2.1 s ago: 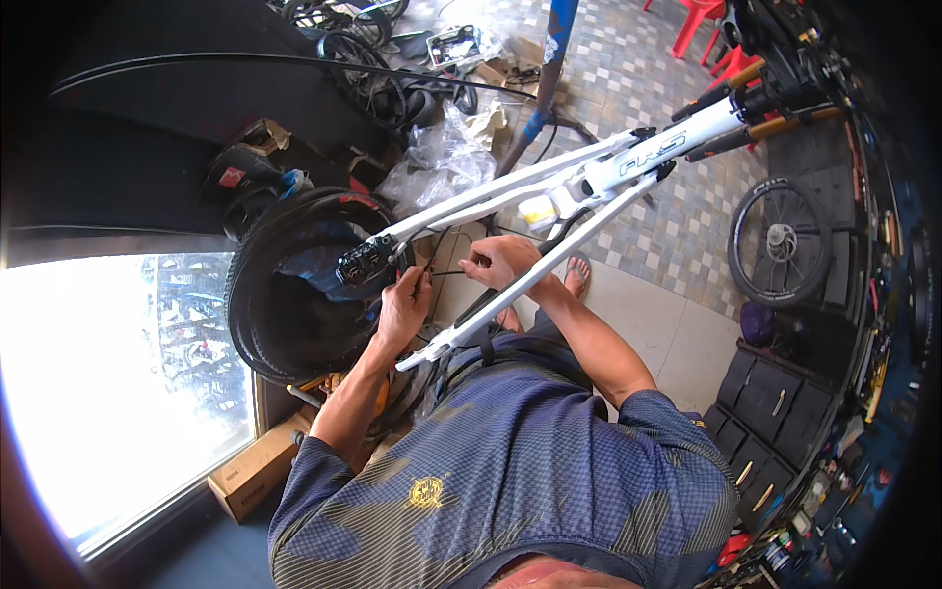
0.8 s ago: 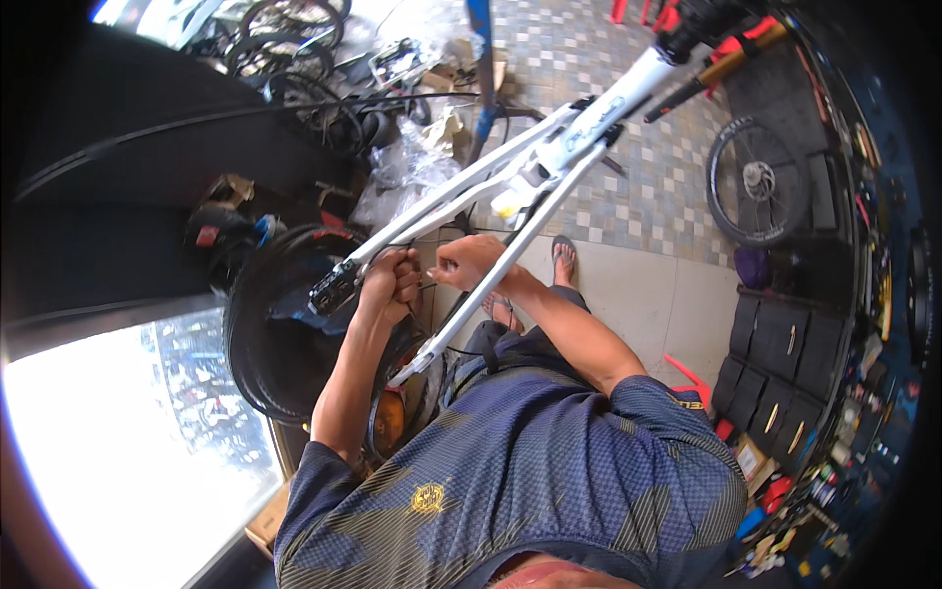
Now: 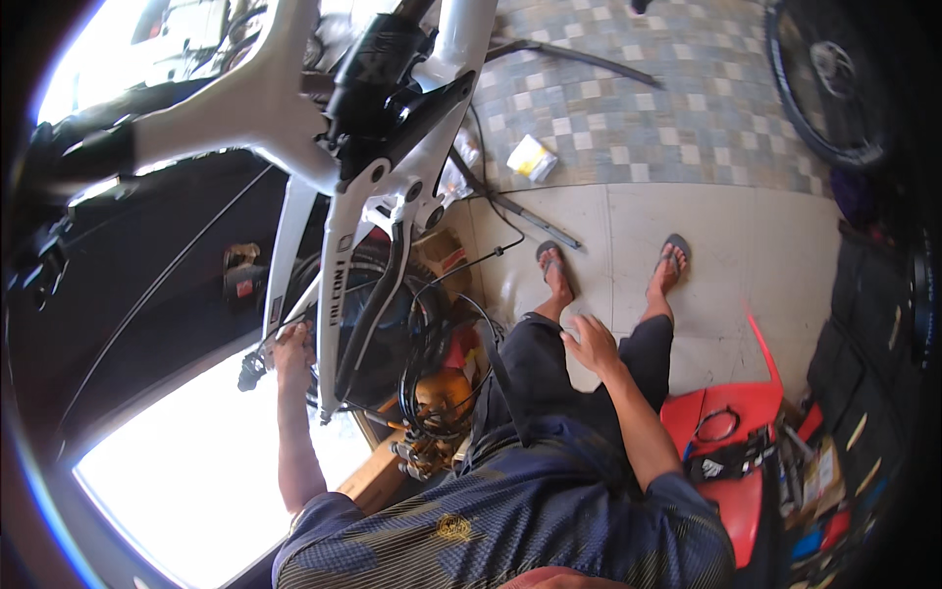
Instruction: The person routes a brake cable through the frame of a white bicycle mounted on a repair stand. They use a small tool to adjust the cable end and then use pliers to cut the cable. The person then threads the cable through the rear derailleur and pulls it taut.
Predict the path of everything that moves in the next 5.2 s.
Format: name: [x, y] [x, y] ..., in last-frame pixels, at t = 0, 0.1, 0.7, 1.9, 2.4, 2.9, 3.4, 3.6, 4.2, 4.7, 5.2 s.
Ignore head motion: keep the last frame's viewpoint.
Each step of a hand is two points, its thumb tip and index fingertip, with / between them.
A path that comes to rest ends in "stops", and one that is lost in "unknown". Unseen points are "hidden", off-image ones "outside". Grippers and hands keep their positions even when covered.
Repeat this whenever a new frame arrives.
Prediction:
thin black bicycle cable: [459, 267] [466, 260] [462, 250] [471, 228] [494, 209] [466, 232] [460, 248] [452, 263] [389, 283] [379, 266] [377, 293]
left hand: [302, 322]/[308, 323] [300, 327]/[306, 329] [278, 355]/[294, 345] [298, 347]/[309, 341] [304, 344]/[313, 339] [311, 340]/[315, 334] [318, 323]/[317, 316] [323, 321]/[324, 314] [326, 314]/[343, 313] [328, 318]/[342, 307] [329, 337]/[341, 326]
right hand: [565, 336]/[570, 322] [583, 350]/[589, 338] [579, 354]/[584, 348] [571, 363]/[575, 356] [570, 364]/[575, 358] [567, 364]/[569, 356] [567, 355]/[567, 346] [569, 349]/[571, 340] [595, 323]/[598, 318] [601, 355]/[607, 349] [587, 381]/[595, 374]

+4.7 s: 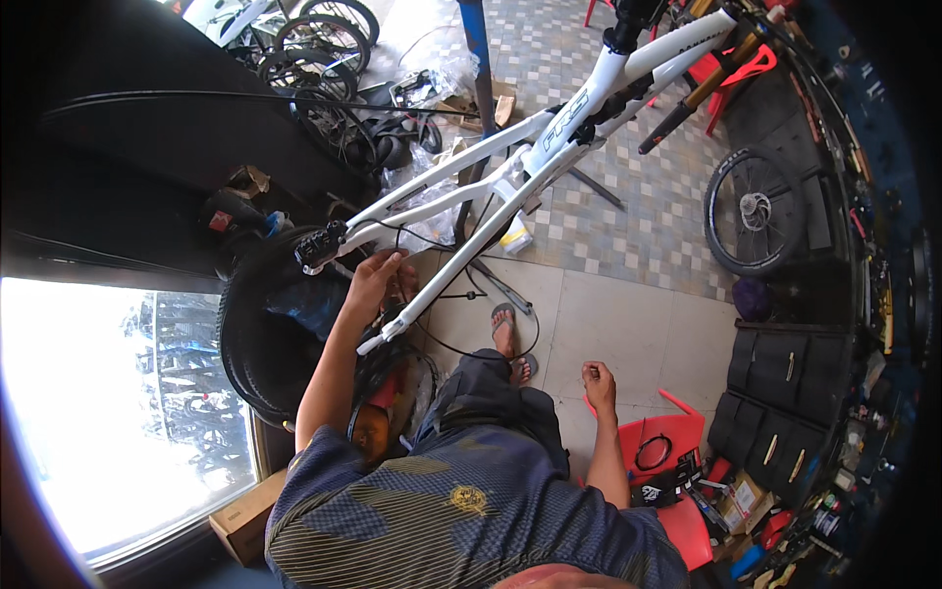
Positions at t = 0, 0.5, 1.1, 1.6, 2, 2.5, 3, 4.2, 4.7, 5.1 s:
thin black bicycle cable: [434, 243] [413, 269] [466, 265] stops
left hand: [397, 256]/[406, 255] [376, 280]/[386, 277] [360, 237]/[368, 238] [479, 169]/[496, 171] [525, 148]/[547, 165] [545, 147]/[558, 181] [551, 151]/[562, 185] [541, 153]/[550, 181] stops
right hand: [583, 368]/[585, 366] [567, 392]/[571, 390] [575, 252]/[597, 242] [518, 243]/[565, 221] [526, 258]/[561, 226] [514, 250]/[556, 224] [514, 245]/[559, 223] [501, 237]/[555, 220] stops

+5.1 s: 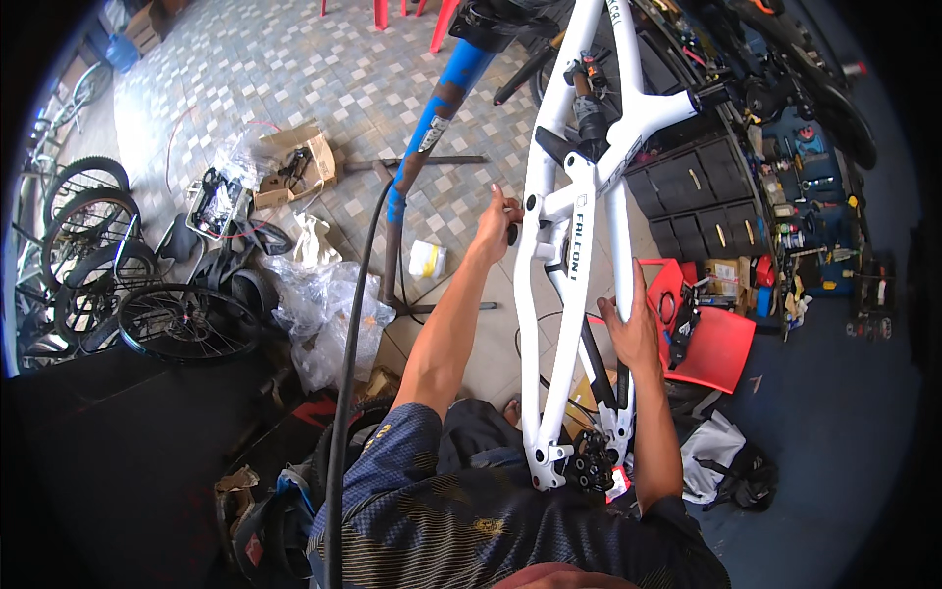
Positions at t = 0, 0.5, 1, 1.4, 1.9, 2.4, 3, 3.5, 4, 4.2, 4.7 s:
left hand: [494, 185]/[516, 206] [501, 184]/[519, 208] [526, 142]/[524, 130] [552, 98]/[565, 80] [553, 100]/[565, 79] [552, 102]/[562, 78] [555, 96]/[562, 80] [539, 111]/[554, 90] [491, 240]/[496, 235] [497, 244]/[498, 239] [501, 253]/[504, 247]

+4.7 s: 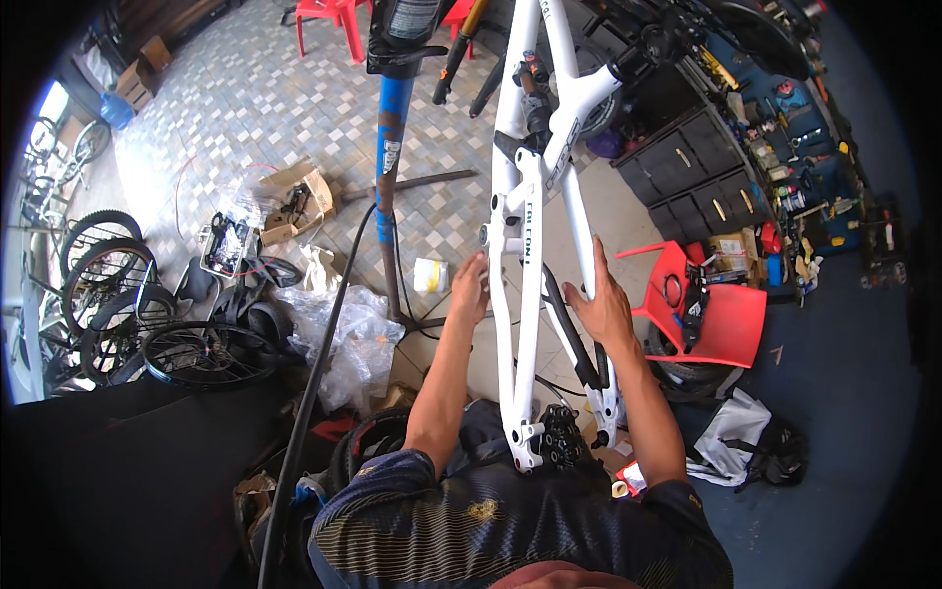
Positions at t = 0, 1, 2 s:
left hand: [479, 256]/[484, 250] [482, 307]/[501, 307] [466, 314]/[485, 312]

